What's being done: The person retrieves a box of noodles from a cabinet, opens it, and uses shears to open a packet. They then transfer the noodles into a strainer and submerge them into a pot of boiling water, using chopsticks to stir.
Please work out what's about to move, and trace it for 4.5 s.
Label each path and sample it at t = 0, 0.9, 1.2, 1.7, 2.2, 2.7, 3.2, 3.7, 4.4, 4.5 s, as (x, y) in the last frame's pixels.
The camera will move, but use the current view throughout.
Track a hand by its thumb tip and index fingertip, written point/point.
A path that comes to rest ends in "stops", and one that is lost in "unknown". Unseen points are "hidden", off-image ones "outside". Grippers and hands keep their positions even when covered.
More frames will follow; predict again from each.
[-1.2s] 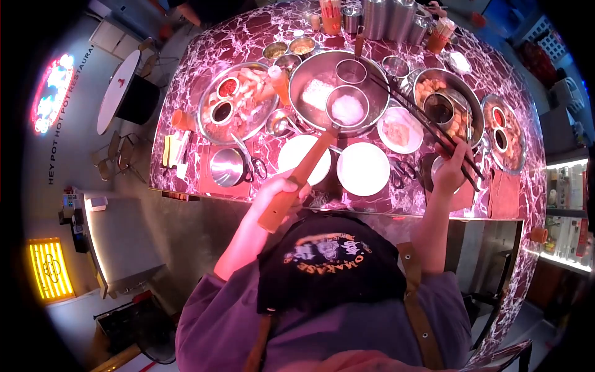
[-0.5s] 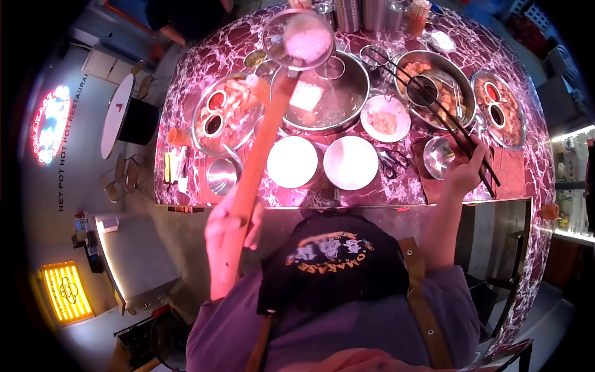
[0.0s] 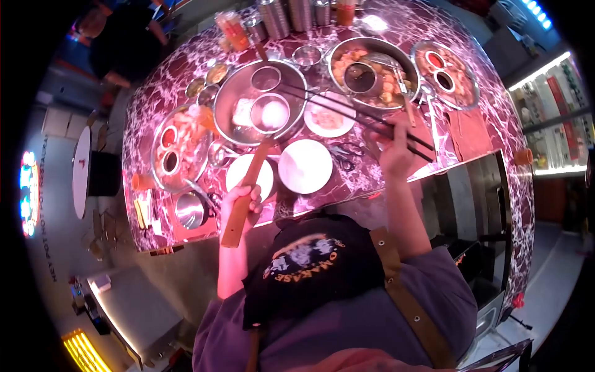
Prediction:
mesh strainer with wooden handle: (263, 149) (273, 130) (257, 122) (214, 108) (239, 129) (214, 124) (185, 143) (207, 175) (197, 170) (203, 176)
pair of long dark chopsticks: (358, 119) (367, 120) (373, 117) (367, 88) (347, 125) (342, 129) (347, 121) (312, 171) (271, 184) (275, 186)
clump of translucent white noodles: (273, 114) (286, 98) (271, 83) (236, 58) (251, 89) (227, 69) (218, 77) (241, 129) (235, 127) (240, 138)
left hand: (245, 187)/(253, 182) (242, 177)/(250, 173) (237, 199)/(247, 183) (208, 216)/(215, 184) (221, 203)/(232, 186) (203, 216)/(213, 197) (176, 227)/(190, 194) (203, 207)/(214, 199) (199, 237)/(198, 213) (204, 243)/(199, 222)
right hand: (402, 124)/(390, 121) (407, 130)/(394, 124) (419, 131)/(406, 125) (436, 123)/(421, 111) (394, 129)/(381, 123) (402, 138)/(387, 134) (415, 147)/(399, 138) (366, 211)/(354, 200) (318, 211)/(311, 200) (316, 206)/(309, 197)

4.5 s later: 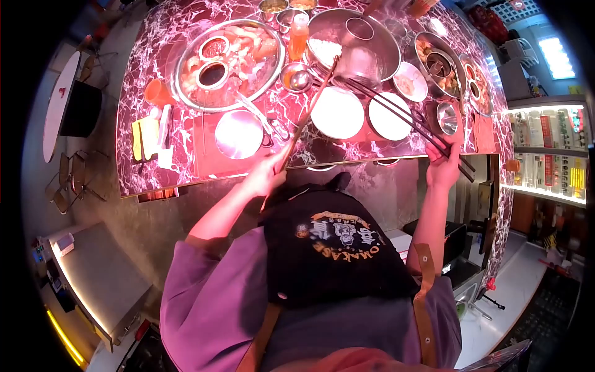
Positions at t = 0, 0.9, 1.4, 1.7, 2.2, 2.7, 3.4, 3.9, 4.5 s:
mesh strainer with wooden handle: (324, 86) (317, 42) (340, 45) (384, 69) (379, 63) (366, 52) (330, 68) (328, 62) (372, 72)
pair of long dark chopsticks: (409, 121) (409, 72) (392, 60) (442, 78) (441, 77) (423, 66) (411, 86) (448, 130) (418, 90)
clump of translucent white noodles: (354, 67) (337, 115) stops
left hand: (285, 172)/(291, 141) (302, 147)/(299, 120) (341, 138)/(332, 110) (376, 96)/(371, 90) (375, 85)/(371, 79) (357, 119)/(352, 90) (311, 152)/(311, 115) (312, 136)/(314, 103) (365, 68)/(373, 78)
right hand: (458, 145)/(445, 138) (427, 69)/(419, 69) (405, 57)/(398, 56) (455, 82)/(448, 78) (456, 78)/(448, 76) (444, 69)/(434, 67) (436, 94)/(429, 92) (471, 132)/(459, 127) (422, 87)/(418, 85)

